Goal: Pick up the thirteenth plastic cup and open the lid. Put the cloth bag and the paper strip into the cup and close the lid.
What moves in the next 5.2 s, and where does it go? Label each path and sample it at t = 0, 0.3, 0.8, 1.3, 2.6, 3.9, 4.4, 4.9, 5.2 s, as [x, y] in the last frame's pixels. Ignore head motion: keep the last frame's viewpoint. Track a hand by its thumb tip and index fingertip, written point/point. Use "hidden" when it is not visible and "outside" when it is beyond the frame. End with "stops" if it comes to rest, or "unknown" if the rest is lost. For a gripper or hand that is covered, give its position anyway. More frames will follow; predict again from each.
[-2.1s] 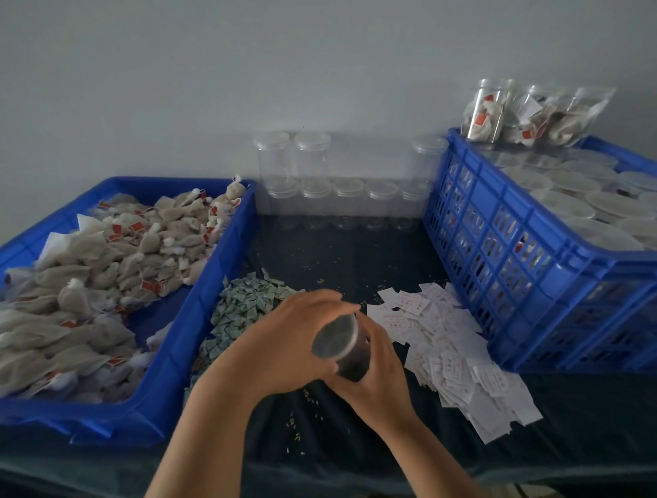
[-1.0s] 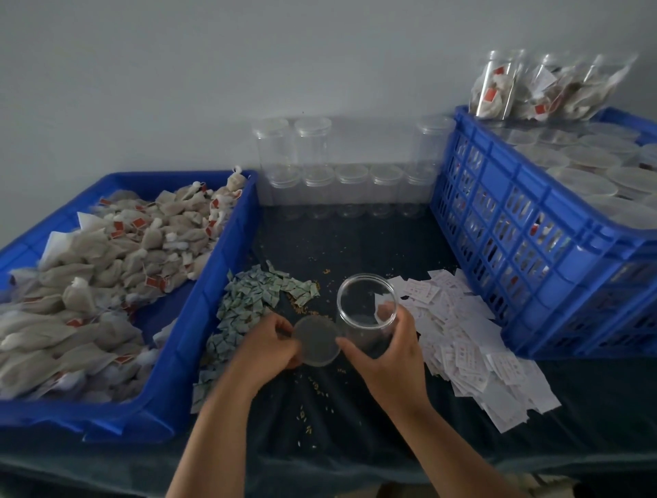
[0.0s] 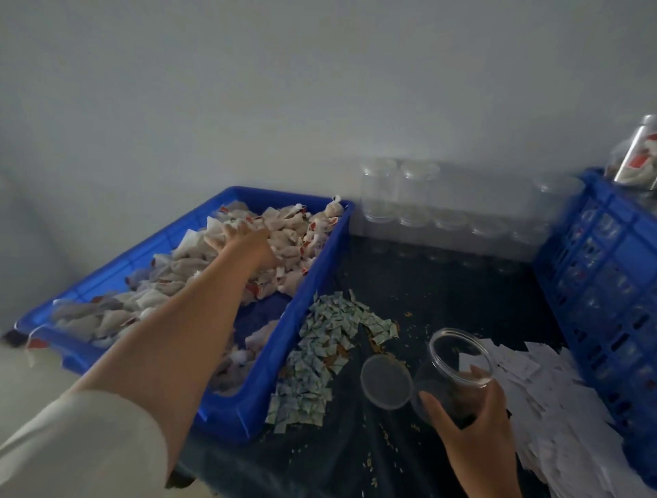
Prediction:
clear plastic cup: [452, 378] [452, 374] [447, 375] [446, 381] [436, 381] [441, 381] stops
bunch of white cloth bags: hidden hidden [269, 287] [253, 268] [418, 332] [432, 328] [435, 319] [451, 328] [442, 387]
left hand: [281, 258]/[262, 228] [264, 275]/[232, 244] [291, 302]/[269, 318] [251, 279]/[243, 277] [442, 332]/[439, 300] [456, 321]/[456, 305] [461, 304]/[447, 282] [473, 285]/[454, 293] [455, 366]/[435, 382]
right hand: [416, 402]/[464, 369] [416, 395]/[462, 367] [422, 397]/[456, 374] [418, 403]/[456, 373] [412, 409]/[447, 368] [418, 407]/[450, 374] [420, 405]/[452, 382] [420, 406]/[453, 387] [416, 407]/[447, 396]

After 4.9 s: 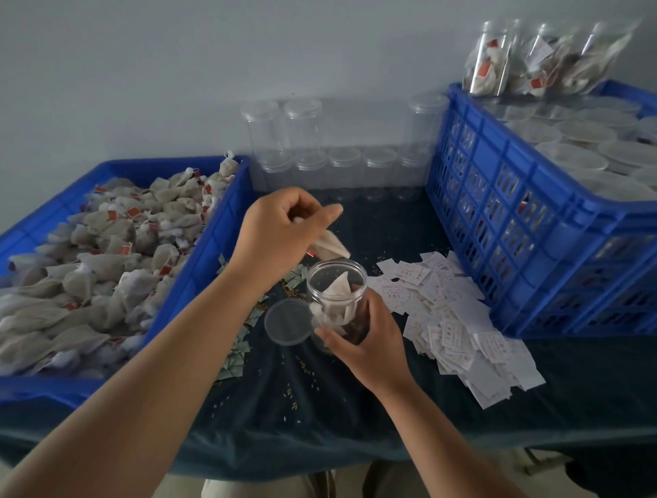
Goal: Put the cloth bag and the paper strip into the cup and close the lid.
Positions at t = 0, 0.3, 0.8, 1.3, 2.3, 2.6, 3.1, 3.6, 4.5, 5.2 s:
bunch of white cloth bags: [327, 252] [333, 307] [329, 305] [326, 305] [336, 318] [332, 319] [333, 320] [330, 322] [333, 325] [335, 326]
white cloth bags with red tags: hidden hidden hidden [161, 282] [332, 295] [326, 301] [327, 302] [325, 303] hidden hidden
bunch of white cloth bags: hidden hidden hidden hidden hidden hidden [156, 280] [189, 219] [299, 267] [330, 290]
left hand: [338, 206]/[324, 219] [341, 286]/[328, 305] [162, 261]/[173, 256] [165, 291]/[165, 292] [336, 268]/[336, 293] [286, 232]/[299, 240] [142, 284]/[135, 301] [187, 194]/[187, 192] [313, 270]/[297, 249] [321, 285]/[331, 259]
right hand: [320, 330]/[349, 306] [317, 332]/[343, 314] [316, 338]/[340, 298] stops

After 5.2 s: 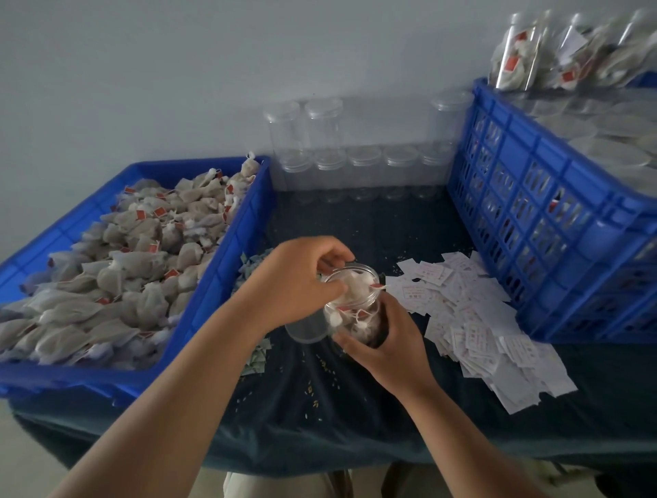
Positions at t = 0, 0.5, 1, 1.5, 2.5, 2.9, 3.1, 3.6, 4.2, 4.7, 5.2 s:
clear plastic cup: [356, 308] [360, 308] [361, 302] [361, 303] [421, 328] [420, 325] [422, 326] [420, 326] [423, 332] [411, 331] [386, 332]
round plastic lid: [308, 323] [308, 323] [308, 323] [308, 323] [308, 323] [308, 323] [308, 323] [308, 323] [308, 323] [313, 317] [365, 283]
bunch of white cloth bags: [357, 325] [359, 322] [361, 319] [361, 320] [419, 346] [419, 343] [420, 344] [418, 345] [422, 349] [410, 352] [386, 350]
bunch of white cloth bags: [352, 290] [356, 308] [362, 300] [362, 299] [421, 327] [420, 323] [422, 323] [422, 323] [427, 333] [414, 339] [391, 335]
small green packet: hidden hidden hidden [279, 287] [424, 325] [423, 322] [424, 318] [424, 318] hidden hidden hidden
white paper strip: hidden hidden hidden hidden hidden hidden hidden [393, 276] [425, 306] [406, 324] [374, 322]
left hand: [344, 284]/[354, 259] [387, 334]/[364, 309] [305, 243]/[311, 249] [281, 280]/[282, 290] [398, 295]/[403, 299] [404, 309]/[402, 316] [400, 299]/[395, 301] [393, 267]/[397, 270] [423, 300]/[434, 311] [327, 322]/[302, 298] [385, 283]/[376, 274]
right hand: [336, 335]/[358, 299] [340, 342]/[357, 310] [341, 331]/[365, 296] [341, 329]/[368, 297] [396, 360]/[427, 316] [398, 359]/[427, 320] [400, 358]/[428, 320] [399, 356]/[425, 322] [397, 358]/[424, 324] [393, 370]/[420, 323] [368, 360]/[389, 316]

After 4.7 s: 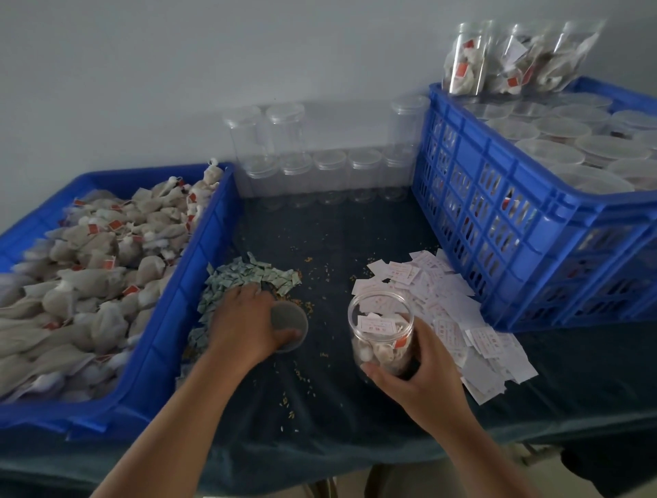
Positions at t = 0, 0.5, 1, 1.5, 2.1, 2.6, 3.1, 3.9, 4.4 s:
clear plastic cup: [382, 333] [357, 335] [375, 326] [372, 338] [376, 349] [386, 344] [396, 340] [463, 330] outside
round plastic lid: [284, 325] [332, 288] [369, 295] [367, 313] [371, 326] hidden hidden [486, 288] outside
bunch of white cloth bags: [382, 353] [359, 354] hidden hidden hidden hidden hidden [446, 354] outside
bunch of white cloth bags: [385, 340] [363, 338] hidden hidden hidden hidden hidden [447, 334] outside
white paper strip: [377, 325] [346, 326] hidden hidden hidden hidden hidden hidden hidden
left hand: [300, 329]/[273, 307] [353, 287]/[344, 278] [401, 346]/[385, 284] [396, 335]/[408, 318] [390, 330]/[403, 301] [410, 314]/[381, 302] [408, 344]/[409, 331] [466, 198]/[469, 228] [585, 153]/[606, 162]
right hand: [365, 373]/[390, 324] [341, 366]/[360, 319] [348, 368]/[360, 324] [349, 363]/[361, 326] [343, 382]/[360, 347] [345, 367]/[356, 329] [349, 378]/[365, 326] [449, 325]/[467, 241] outside

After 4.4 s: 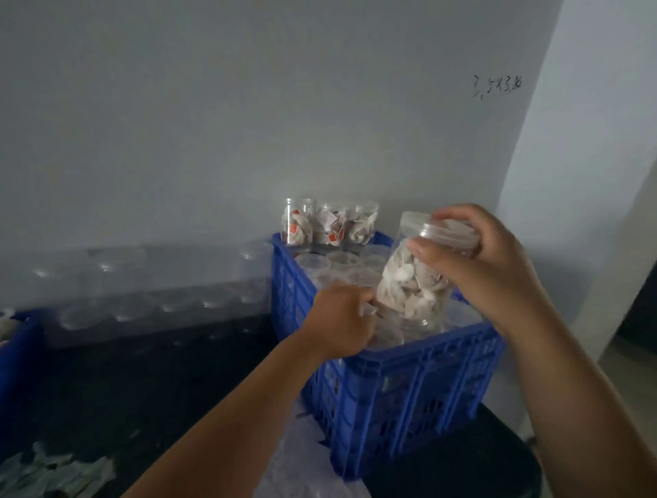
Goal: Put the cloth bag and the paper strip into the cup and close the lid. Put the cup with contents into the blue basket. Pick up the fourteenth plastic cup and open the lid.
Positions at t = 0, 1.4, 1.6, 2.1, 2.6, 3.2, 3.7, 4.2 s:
clear plastic cup: [421, 272] [386, 232] stops
round plastic lid: [439, 229] [387, 212] stops
clear plastic cup: [123, 273] [123, 273] [123, 273] [123, 273] [123, 273] [142, 269] outside outside
round plastic lid: [121, 258] [121, 258] [121, 258] [121, 258] [121, 258] [138, 243] [139, 481] [127, 494]
bunch of white cloth bags: [413, 294] [384, 242] stops
bunch of white cloth bags: [420, 268] [385, 229] stops
left hand: [369, 311]/[381, 321] [371, 306]/[372, 317] [343, 313]/[342, 321] [128, 473]/outside [106, 470]/outside [110, 472]/outside [113, 460]/outside [150, 493]/[158, 433]
right hand: [417, 237]/[433, 210] [349, 264]/[352, 257] [313, 330]/[319, 305] [177, 418]/[198, 356] [121, 290]/[172, 259] [111, 273]/[162, 256] outside/[152, 466] outside/[146, 471]

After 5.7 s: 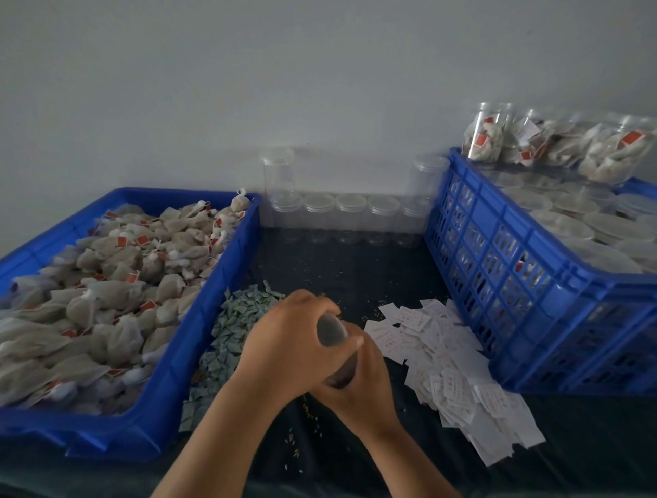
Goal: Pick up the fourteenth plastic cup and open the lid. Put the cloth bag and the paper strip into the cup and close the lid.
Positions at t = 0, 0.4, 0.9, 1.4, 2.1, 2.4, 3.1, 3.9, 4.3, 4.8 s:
clear plastic cup: [338, 356] [357, 336] [338, 346] [332, 352] stops
round plastic lid: [328, 329] [290, 301] [301, 366] [294, 367] stops
bunch of white cloth bags: hidden hidden hidden hidden [184, 293] [168, 264] [202, 248] [331, 277] [316, 312] [310, 316]
left hand: [364, 337]/[343, 301] [301, 273]/[304, 269] [299, 344]/[291, 327] [163, 309]/[186, 286] [178, 307]/[178, 304] [160, 273]/[163, 278] [192, 228]/[207, 221] [339, 271]/[325, 273] [324, 309]/[321, 300] [309, 292]/[324, 297]
right hand: [301, 374]/[330, 327] [326, 353]/[368, 313] [315, 371]/[347, 324] [309, 377]/[337, 332] [316, 372]/[342, 328] [319, 371]/[342, 329] [309, 377]/[333, 329] [313, 374]/[338, 329] stops

